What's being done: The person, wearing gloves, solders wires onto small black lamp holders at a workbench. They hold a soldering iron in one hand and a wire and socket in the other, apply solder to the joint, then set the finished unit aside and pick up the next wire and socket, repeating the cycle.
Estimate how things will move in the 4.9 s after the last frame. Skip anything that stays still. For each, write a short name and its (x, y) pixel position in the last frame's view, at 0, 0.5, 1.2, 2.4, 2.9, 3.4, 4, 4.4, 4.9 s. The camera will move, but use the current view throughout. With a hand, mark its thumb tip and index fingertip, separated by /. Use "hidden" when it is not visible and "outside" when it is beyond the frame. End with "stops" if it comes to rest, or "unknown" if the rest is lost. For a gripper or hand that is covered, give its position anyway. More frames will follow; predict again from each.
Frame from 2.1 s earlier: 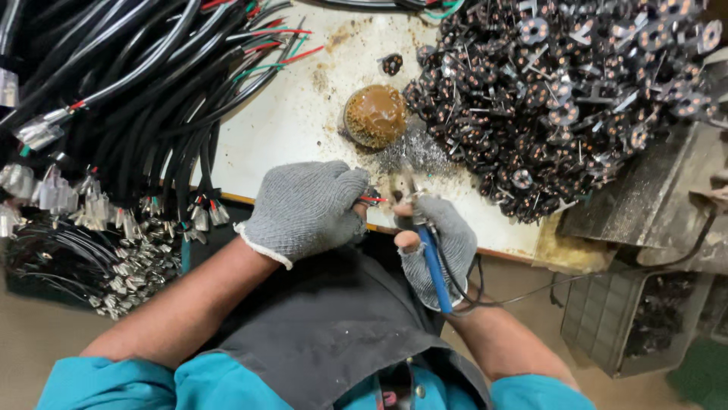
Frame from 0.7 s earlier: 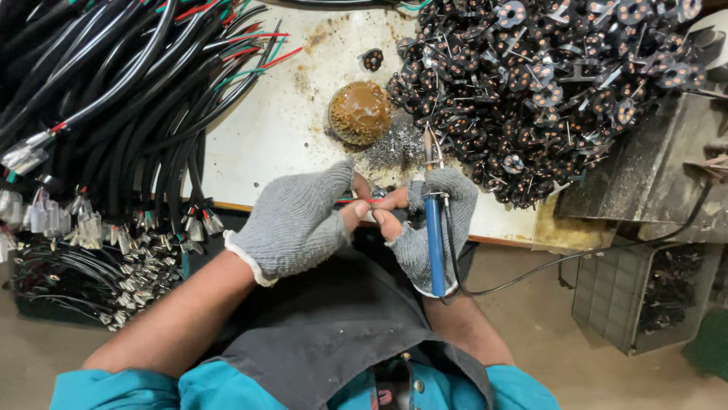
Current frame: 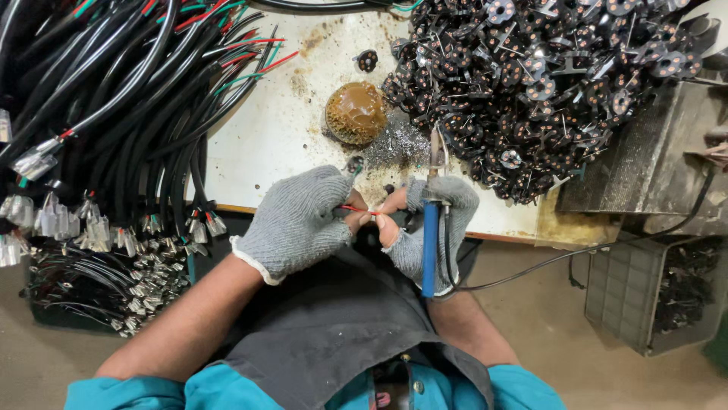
blue soldering iron: (431, 222) (440, 211) (431, 213) (430, 225) (402, 215) (399, 218) (411, 262) (405, 268) (397, 270)
black cable with lamp holder: (350, 207) (286, 118) (292, 117) (351, 220) (348, 191) stops
left hand: (363, 222)/(354, 211) (318, 127)/(299, 127) (323, 125)/(307, 123) (355, 249)/(348, 242) (349, 199)/(338, 190) (347, 202)/(342, 189) (350, 195)/(346, 187) (349, 198)/(342, 190) (356, 197)/(345, 192)
right hand: (372, 222)/(396, 203) (391, 188)/(440, 177) (386, 193)/(429, 181) (379, 215)/(425, 200) (353, 207)/(370, 183) (355, 209)/(371, 186) (373, 246)/(388, 219) (376, 247)/(377, 228) (377, 248)/(373, 233)

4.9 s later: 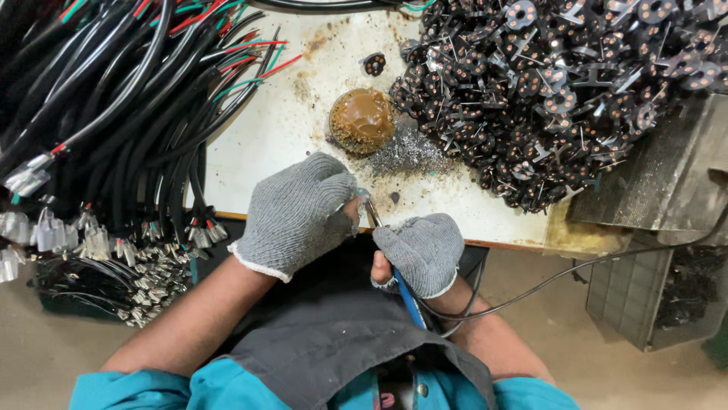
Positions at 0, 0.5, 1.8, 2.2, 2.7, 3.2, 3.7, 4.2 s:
blue soldering iron: (399, 276) (407, 270) (414, 268) (424, 271) (467, 194) (459, 216) (429, 231) (427, 239)
small black lamp holder: hidden hidden hidden hidden hidden (446, 209) (420, 190) (429, 184)
right hand: (379, 253)/(375, 237) (386, 254)/(388, 237) (388, 252)/(390, 232) (399, 248)/(403, 231) (430, 157)/(480, 149) (430, 175)/(454, 179) (401, 198)/(404, 192) (394, 209)/(401, 203)

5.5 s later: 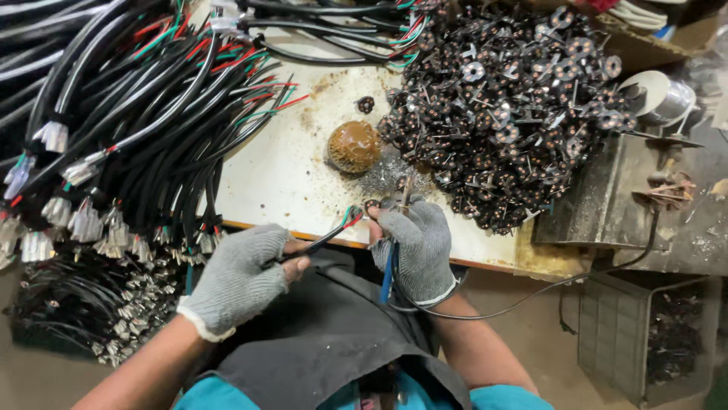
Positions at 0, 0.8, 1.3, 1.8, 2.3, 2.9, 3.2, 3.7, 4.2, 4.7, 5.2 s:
blue soldering iron: (395, 245) (395, 242) (397, 242) (397, 240) (447, 254) (432, 271) (429, 268) (405, 294) (425, 263) (416, 262) (422, 258)
black cable with colored wires: hidden hidden hidden (209, 173) (336, 236) (327, 269) (343, 267) (340, 245) (344, 247) (338, 250) (337, 244)
left hand: (304, 266)/(307, 247) outside (239, 213)/(227, 203) (217, 182)/(206, 164) (312, 256)/(325, 227) (290, 292)/(308, 262) (358, 286)/(354, 263) (340, 255)/(347, 240) (348, 254)/(341, 247) (346, 263)/(347, 252) (351, 253)/(342, 243)
right hand: (373, 225)/(376, 215) (377, 218)/(380, 214) (360, 234)/(376, 218) (356, 233)/(380, 219) (393, 256)/(445, 225) (372, 271)/(384, 255) (377, 272)/(407, 248) (383, 263)/(387, 256) (368, 254)/(387, 244) (362, 262)/(377, 256) (369, 252)/(412, 226)

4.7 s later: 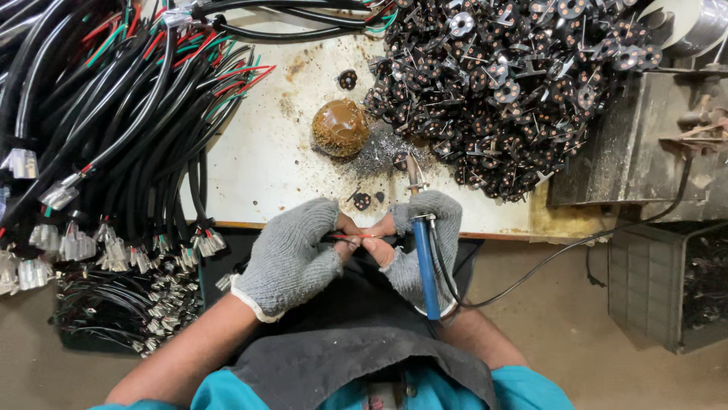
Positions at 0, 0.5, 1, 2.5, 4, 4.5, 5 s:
blue soldering iron: (422, 239) (427, 235) (427, 233) (420, 231) (404, 283) stops
black cable with colored wires: (339, 236) (336, 230) (336, 230) (332, 211) (347, 215) stops
left hand: (349, 249)/(348, 237) (352, 238)/(343, 228) (354, 240)/(346, 231) (342, 217)/(336, 211) (349, 225)/(337, 214) stops
right hand: (366, 244)/(381, 237) (371, 235)/(414, 203) (370, 236)/(397, 216) (367, 241)/(388, 211) (385, 265)/(380, 247) stops

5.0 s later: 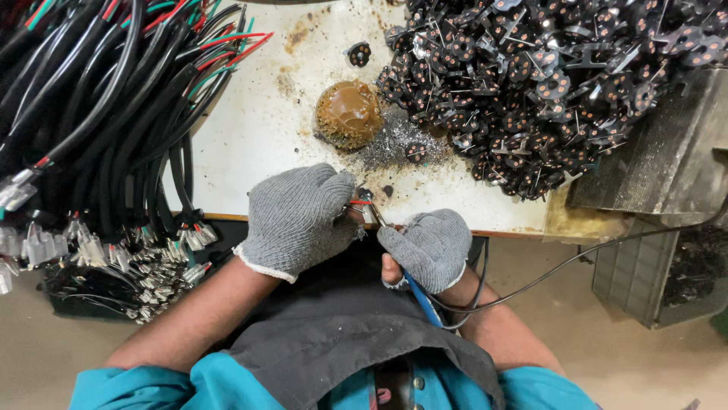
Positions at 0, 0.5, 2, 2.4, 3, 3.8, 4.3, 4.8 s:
blue soldering iron: (409, 276) (430, 242) (425, 220) (445, 230) (427, 226) (438, 231) (440, 228) (440, 224)
black cable with colored wires: (350, 205) (349, 203) (349, 210) (341, 205) (341, 213) (344, 220) (335, 209) (280, 124)
small black lamp holder: (363, 197) (362, 195) (361, 201) (361, 195) (368, 197) (362, 185) (340, 175) (287, 82)
left hand: (353, 215)/(340, 202) (354, 214)/(340, 200) (355, 228)/(349, 198) (347, 211)/(340, 210) (361, 221)/(352, 214) (364, 233)/(361, 217) (347, 220)/(343, 211) (314, 127)/(295, 129)
right hand: (389, 251)/(380, 236) (394, 227)/(411, 211) (372, 205)/(378, 203) (382, 230)/(389, 211) (366, 212)/(375, 212) (377, 232)/(394, 215) (385, 219)/(436, 189) (380, 218)/(418, 195)

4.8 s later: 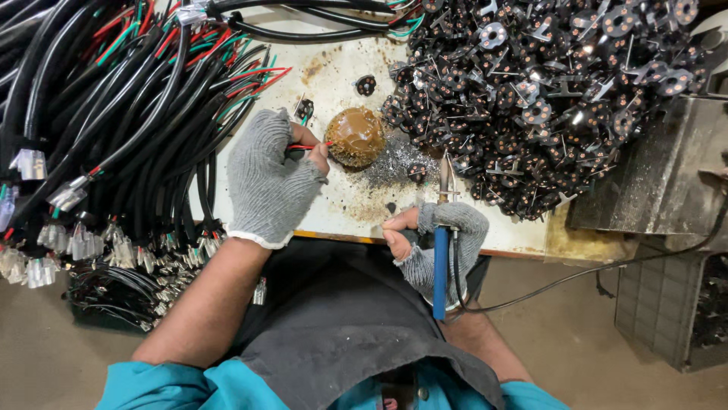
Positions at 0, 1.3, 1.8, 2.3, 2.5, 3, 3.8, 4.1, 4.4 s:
blue soldering iron: (441, 241) (416, 247) (405, 240) (403, 239) (401, 241) (406, 281) stops
black cable with colored wires: (296, 146) (352, 246) (348, 214) stops
small black lamp holder: (304, 109) (382, 223) (361, 211) stops
left hand: (326, 150)/(309, 150) (356, 270)/(351, 259) (353, 224)/(342, 215) (354, 219)/(345, 210) stops
right hand: (385, 234)/(421, 213) (374, 224)/(378, 210) (360, 225)/(373, 205) (358, 225)/(374, 208) (359, 227)/(372, 204) (381, 261)/(386, 244) (385, 261)/(384, 241) (387, 266)/(380, 249) (387, 266)/(379, 249)

